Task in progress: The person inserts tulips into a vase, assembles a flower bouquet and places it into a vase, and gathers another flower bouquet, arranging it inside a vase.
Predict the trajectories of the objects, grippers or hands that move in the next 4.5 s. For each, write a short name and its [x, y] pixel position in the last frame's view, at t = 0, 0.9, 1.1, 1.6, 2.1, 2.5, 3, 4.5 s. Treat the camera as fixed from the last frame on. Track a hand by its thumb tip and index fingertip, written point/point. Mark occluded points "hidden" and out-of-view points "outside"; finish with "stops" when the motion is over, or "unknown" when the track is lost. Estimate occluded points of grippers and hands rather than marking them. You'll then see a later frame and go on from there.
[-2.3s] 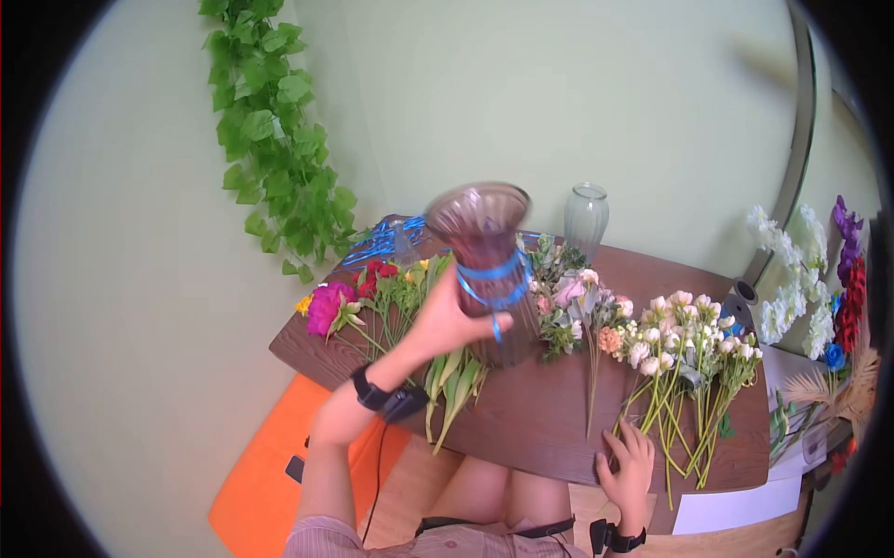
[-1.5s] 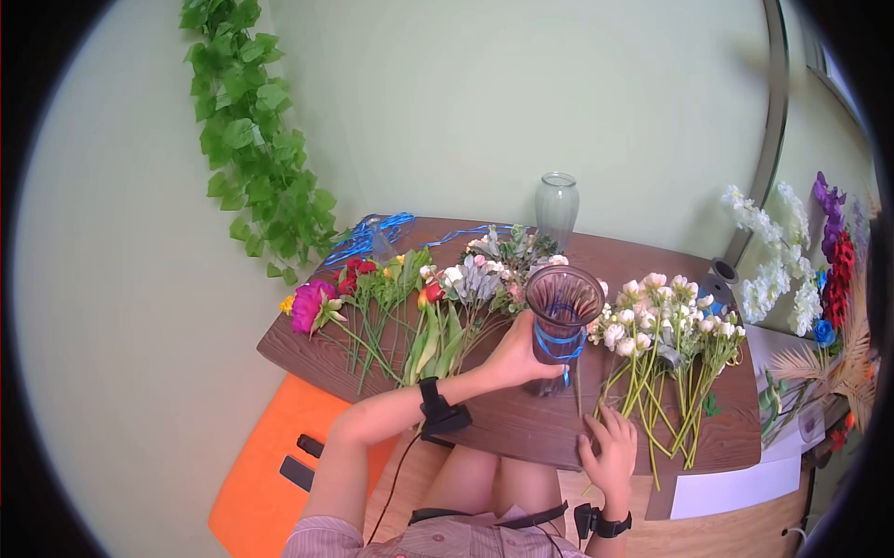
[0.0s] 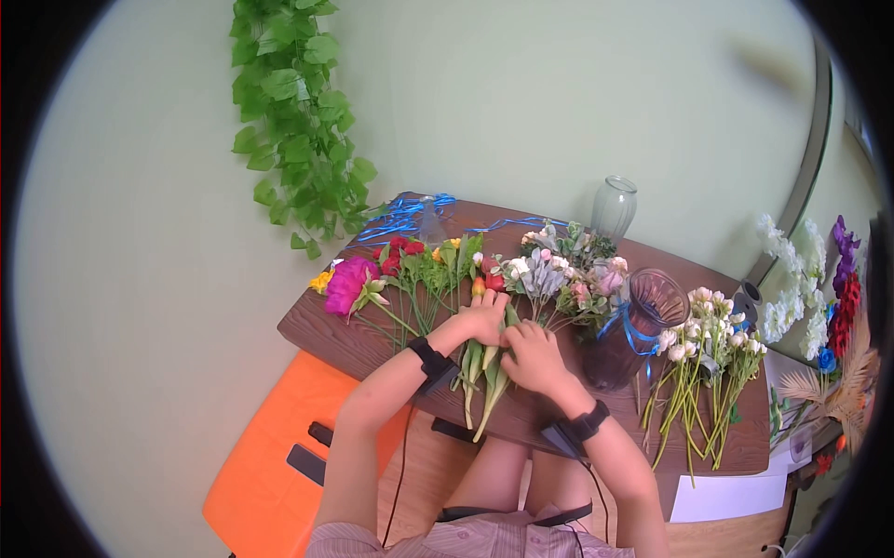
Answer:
red tulip: [494, 282] [476, 279] [464, 269] [449, 264] [478, 262] [461, 254] [449, 238] [434, 189]
yellow tulip: hidden [494, 281] [517, 256] [509, 217] [556, 234] [580, 214] [596, 247] [612, 286]
yellow tulip: hidden hidden [482, 271] [471, 254] [512, 253] [491, 248] [487, 267] [487, 267]
orange tulip: hidden [478, 265] [499, 266] [482, 243] [492, 240] [476, 235] [468, 217] [481, 243]
orange tulip: [478, 286] [460, 287] [479, 262] [497, 251] [518, 238] hidden hidden [463, 267]
left hand: [505, 345]/[505, 299] [496, 333]/[480, 298] [486, 321]/[472, 293] [480, 303]/[463, 287] [499, 299]/[491, 292] [474, 277]/[470, 286] [468, 254]/[469, 260] [462, 236]/[464, 232]
right hand: [510, 354]/[508, 341] [522, 341]/[522, 319] [523, 337]/[523, 323] [510, 328]/[508, 320] [519, 287]/[512, 290] [527, 285]/[522, 284] [537, 288]/[531, 282] [581, 304]/[577, 290]

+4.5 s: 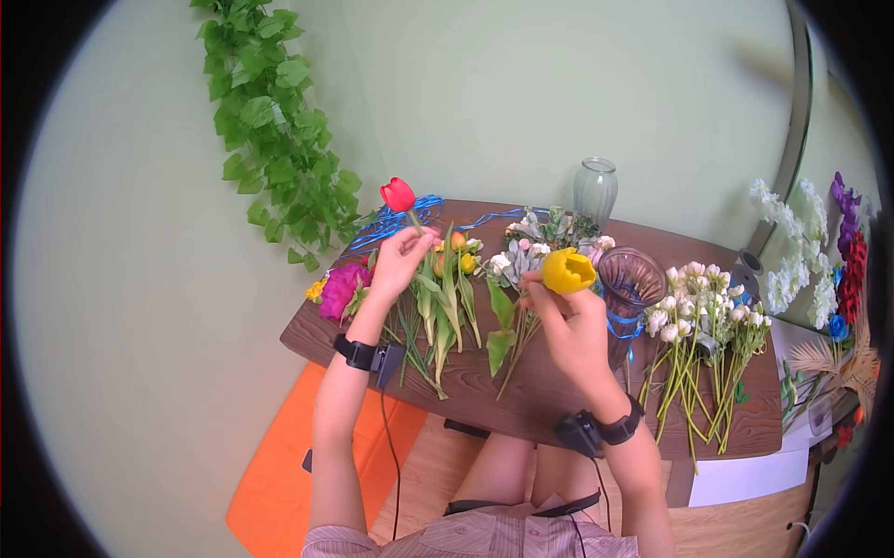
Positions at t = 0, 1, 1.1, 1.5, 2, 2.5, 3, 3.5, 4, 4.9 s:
red tulip: [398, 195] [445, 60] [496, 69] [545, 139] [564, 183] [570, 207] stops
yellow tulip: [568, 271] [858, 219] [846, 209] [765, 200] [726, 219] [709, 234] [694, 241] stops
left hand: [428, 236]/[432, 233] [567, 126]/[570, 122] [593, 145]/[596, 143] [605, 208]/[605, 205] [604, 246]/[605, 241] [604, 264]/[607, 257] [606, 264]/[610, 263] [602, 258]/[605, 250] [493, 255]/[496, 248] [470, 294]/[453, 286]
right hand: [537, 292]/[532, 279] [819, 208]/[806, 198] [810, 208]/[795, 200] [727, 216]/[718, 216] [689, 244]/[686, 247] [674, 261]/[675, 262] [667, 267]/[670, 266] [665, 270]/[668, 261] [697, 288]/[705, 281] [676, 346]/[677, 365]

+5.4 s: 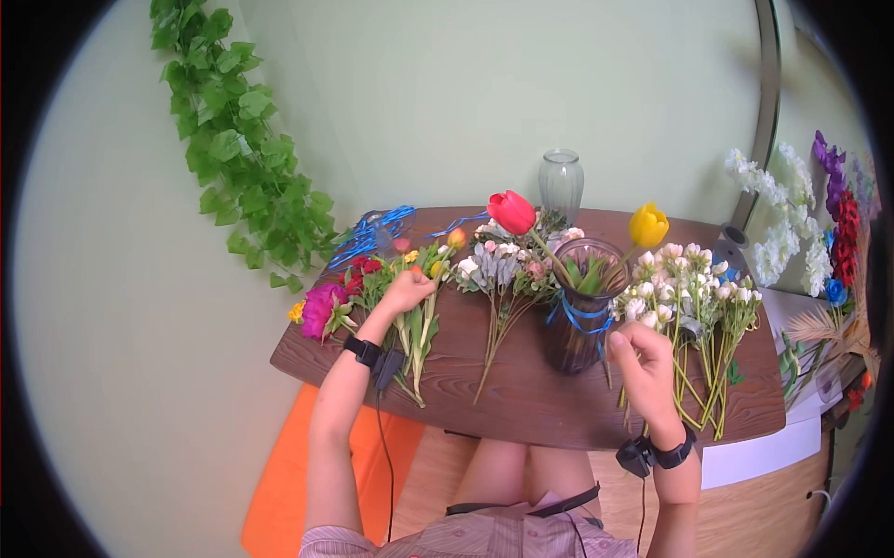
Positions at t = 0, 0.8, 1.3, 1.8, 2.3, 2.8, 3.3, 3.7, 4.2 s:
yellow tulip: [437, 269] [437, 269] [420, 222] [430, 263] [429, 252] [426, 249] [331, 179] [409, 180] [748, 231]
orange tulip: [457, 239] [428, 255] [405, 206] [411, 246] [408, 229] [408, 227] [447, 259] [449, 267] [449, 267]
left hand: [433, 289]/[428, 295] [423, 304]/[415, 304] [402, 264]/[394, 262] [385, 259]/[387, 258] [375, 253]/[378, 249] [368, 260]/[375, 252] [351, 238]/[347, 236] [413, 267]/[409, 258] [547, 302]/[551, 251]
right hand: [614, 336]/[614, 354] [600, 345]/[604, 360] [593, 346]/[599, 361] [586, 353]/[591, 365] [505, 366]/[499, 348] [448, 323]/[455, 318] [457, 326]/[466, 320] [448, 318]/[453, 286] [661, 270]/[640, 266]

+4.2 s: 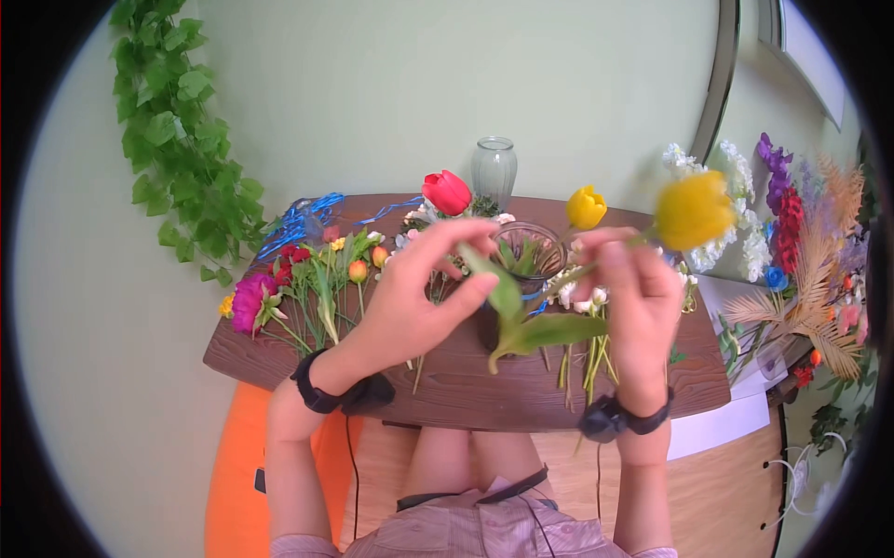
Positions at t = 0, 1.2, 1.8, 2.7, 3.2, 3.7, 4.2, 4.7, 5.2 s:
yellow tulip: [587, 208] [587, 208] [587, 208] [572, 182] [574, 178] [574, 176] [574, 175] [574, 160] [565, 151]
yellow tulip: [694, 211] [821, 200] [809, 203] [816, 206] [726, 120] [683, 117] [704, 95] [744, 100] [707, 112]
left hand: [487, 280]/[491, 229] [475, 232]/[505, 211] [554, 243]/[559, 241] [557, 226]/[562, 220] [555, 223]/[556, 221] [553, 224]/[563, 218] [553, 223]/[564, 212] [555, 207]/[557, 205] [550, 197]/[551, 201]
right hand: [606, 246]/[583, 243] [780, 188]/[762, 173] [769, 195]/[754, 183] [777, 191]/[758, 174] [663, 138]/[642, 139] [618, 148]/[601, 154] [635, 127]/[614, 131] [679, 115]/[658, 116] [661, 125]/[640, 129]

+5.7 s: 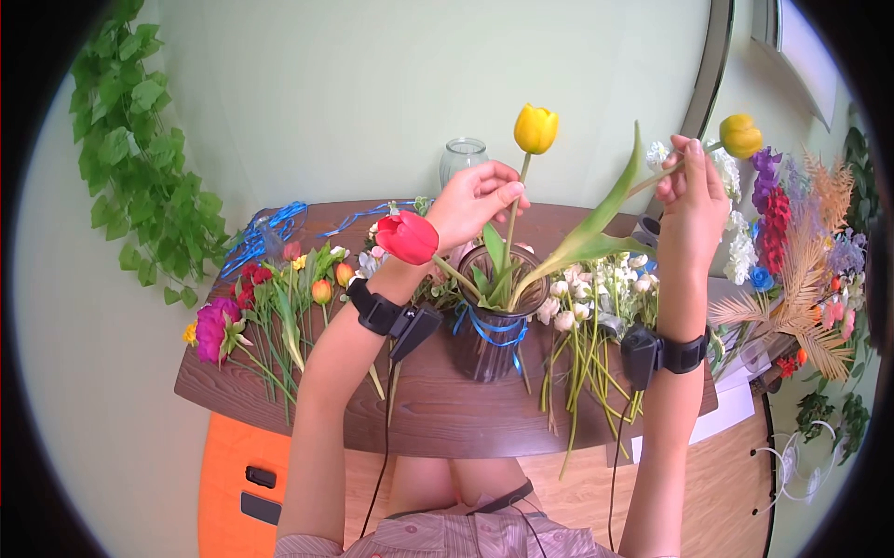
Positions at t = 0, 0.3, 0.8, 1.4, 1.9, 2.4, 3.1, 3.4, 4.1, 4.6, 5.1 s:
yellow tulip: [535, 128] [484, 82] [411, 57] [308, 41] [251, 61] [154, 129] [403, 211] [467, 221] [510, 238] [581, 271] [787, 221]
yellow tulip: [740, 135] [795, 171] [777, 166] [631, 187] [607, 219] [618, 223] [601, 203] stops
left hand: [521, 186]/[520, 187] [485, 144]/[488, 145] [428, 116]/[435, 116] [348, 93]/[357, 89] [292, 107]/[300, 101] [197, 177]/[205, 169] [411, 321]/[415, 299] [450, 323]/[452, 306] [484, 321]/[481, 312] [540, 340]/[545, 322] [453, 318]/[461, 301]
right hand: [697, 144]/[673, 141] [754, 165]/[731, 149] [732, 168]/[705, 153] [573, 219]/[557, 223] [551, 249]/[546, 253] [559, 248]/[547, 250] [546, 232]/[540, 240] [548, 235]/[540, 240] [547, 244]/[552, 244] [557, 329]/[542, 322] [752, 256]/[730, 246]

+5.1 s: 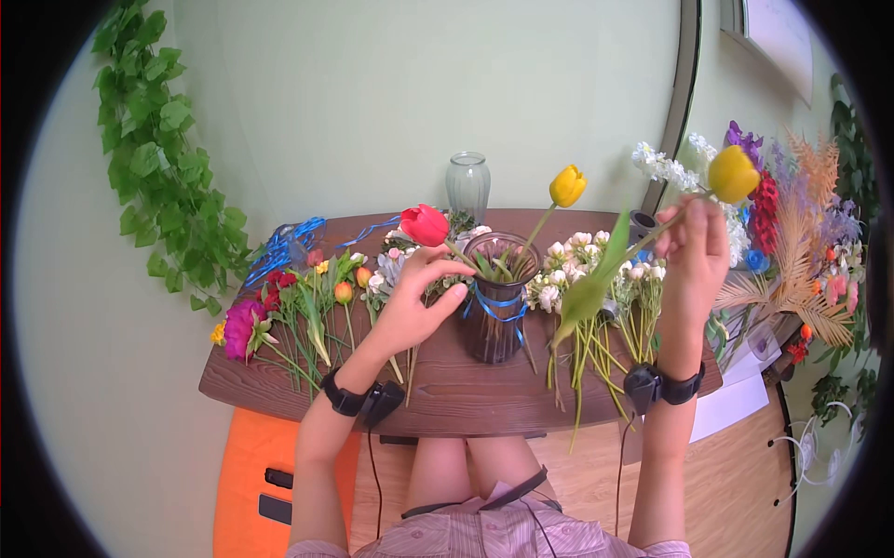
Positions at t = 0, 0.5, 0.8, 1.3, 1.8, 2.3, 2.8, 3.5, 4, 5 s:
yellow tulip: [732, 174] [747, 158] [654, 141] [556, 201] [572, 230] [585, 233] [563, 220] [553, 241] [564, 238] [560, 232]
left hand: [459, 289]/[465, 275] [492, 288]/[502, 267] [493, 285]/[498, 266] [489, 283]/[501, 258] [489, 286]/[503, 263] [484, 291]/[497, 269] [485, 291]/[495, 263] unknown
right hand: [698, 206]/[680, 203] [704, 173]/[685, 163] [618, 171]/[604, 169] [540, 233]/[537, 231] [545, 255]/[539, 248] [548, 262]/[546, 255] [539, 248]/[534, 247] [534, 271]/[533, 258] [536, 267]/[537, 256] [517, 286]/[544, 253]

